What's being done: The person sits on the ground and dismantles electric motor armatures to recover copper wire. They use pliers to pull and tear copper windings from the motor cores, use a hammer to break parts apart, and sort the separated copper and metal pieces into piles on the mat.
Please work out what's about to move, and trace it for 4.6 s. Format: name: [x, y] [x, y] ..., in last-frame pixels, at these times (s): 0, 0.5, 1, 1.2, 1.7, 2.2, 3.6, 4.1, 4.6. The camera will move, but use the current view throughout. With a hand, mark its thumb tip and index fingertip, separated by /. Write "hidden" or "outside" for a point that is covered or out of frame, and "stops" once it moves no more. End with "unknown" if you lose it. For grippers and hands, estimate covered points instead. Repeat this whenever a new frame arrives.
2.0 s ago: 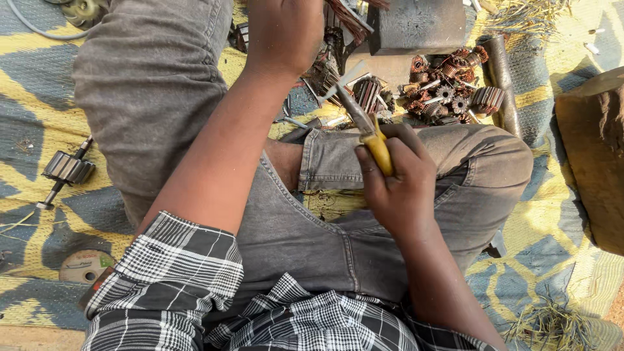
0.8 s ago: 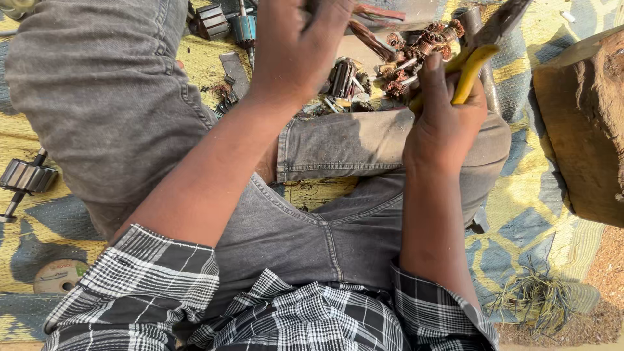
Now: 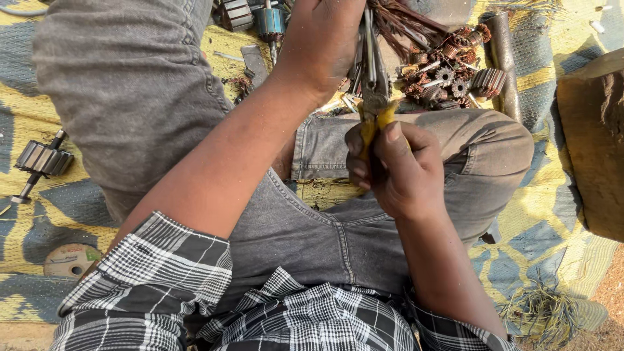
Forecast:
yellow-handled needle-nose pliers: [375, 105] [356, 95] [392, 124] [464, 67] [394, 102] [427, 51] [369, 101] [372, 119] [441, 55]
motor armature with frayed copper windings: [385, 15] outside [377, 8] [410, 54] [380, 2] [399, 45] hidden hidden [378, 36]
left hand: outside/[364, 8] outside outside [404, 16]/[399, 12] outside [395, 15]/[387, 16] unknown
right hand: [388, 125]/[365, 145] [349, 136]/[342, 167] [382, 170]/[371, 179] [397, 102]/[420, 122] [369, 123]/[374, 110] [382, 120]/[392, 109] [362, 130]/[362, 140] [408, 168]/[396, 190] [378, 99]/[411, 94]

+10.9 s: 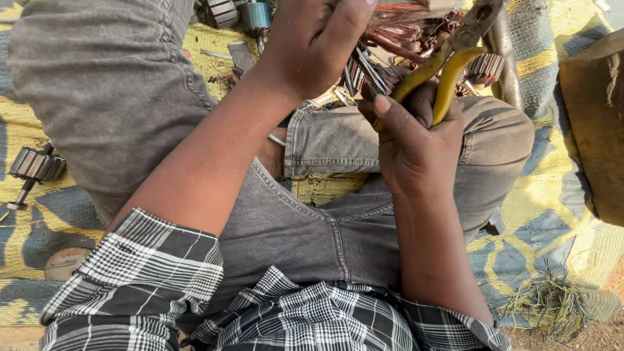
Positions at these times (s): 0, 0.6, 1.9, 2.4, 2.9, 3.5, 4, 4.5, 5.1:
yellow-handled needle-nose pliers: [453, 54] [413, 60] [385, 88] [368, 256] [364, 147] [390, 113] [331, 152] [334, 162] [334, 162]
motor armature with frayed copper windings: [380, 29] [386, 69] hidden hidden hidden [378, 23] hidden hidden [406, 34]
left hand: [364, 3]/[353, 31] [353, 52]/[387, 27] unknown
right hand: [381, 119]/[410, 112] [359, 102]/[377, 76] [373, 128]/[386, 104] [384, 221]/[346, 257] [357, 178]/[345, 182] [420, 136]/[396, 179] [349, 142]/[363, 118] [392, 70]/[392, 90] [391, 92]/[393, 78]

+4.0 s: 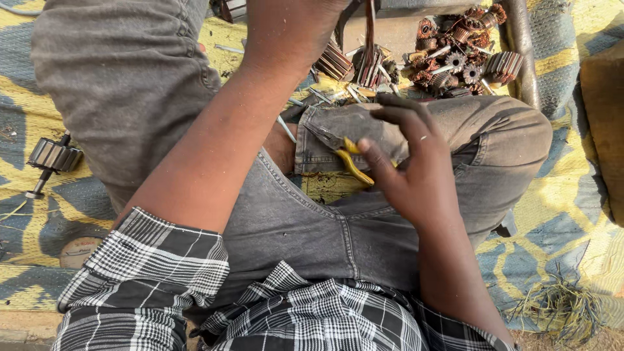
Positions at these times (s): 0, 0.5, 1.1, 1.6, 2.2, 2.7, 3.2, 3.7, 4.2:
motor armature with frayed copper windings: hidden hidden [427, 30] [421, 19] outside [389, 8] [387, 18] [371, 21] outside
thin pale insulation strip: hidden hidden hidden hidden hidden [415, 25] [409, 35] [384, 53] [430, 65]
right hand: [362, 140]/[377, 115] [410, 66]/[409, 87] [408, 89]/[410, 75] [430, 80]/[413, 84] outside [419, 29]/[416, 26] [403, 45]/[397, 46] [402, 56]/[391, 90] [401, 90]/[401, 72]

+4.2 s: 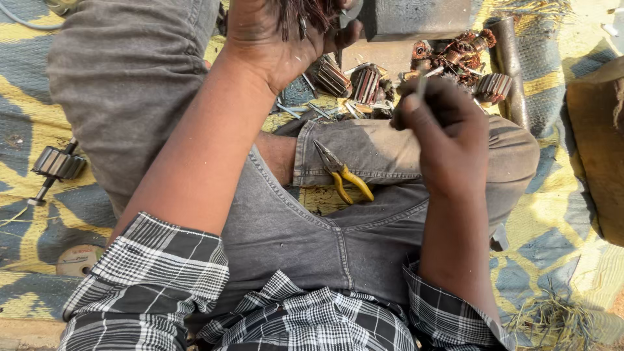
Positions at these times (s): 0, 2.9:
yellow-handled needle-nose pliers: [342, 174] [372, 97]
motor armature with frayed copper windings: [312, 12] [381, 31]
left hand: outside [353, 14]/[349, 22]
right hand: [394, 108]/[395, 91] [355, 128]/[364, 130]

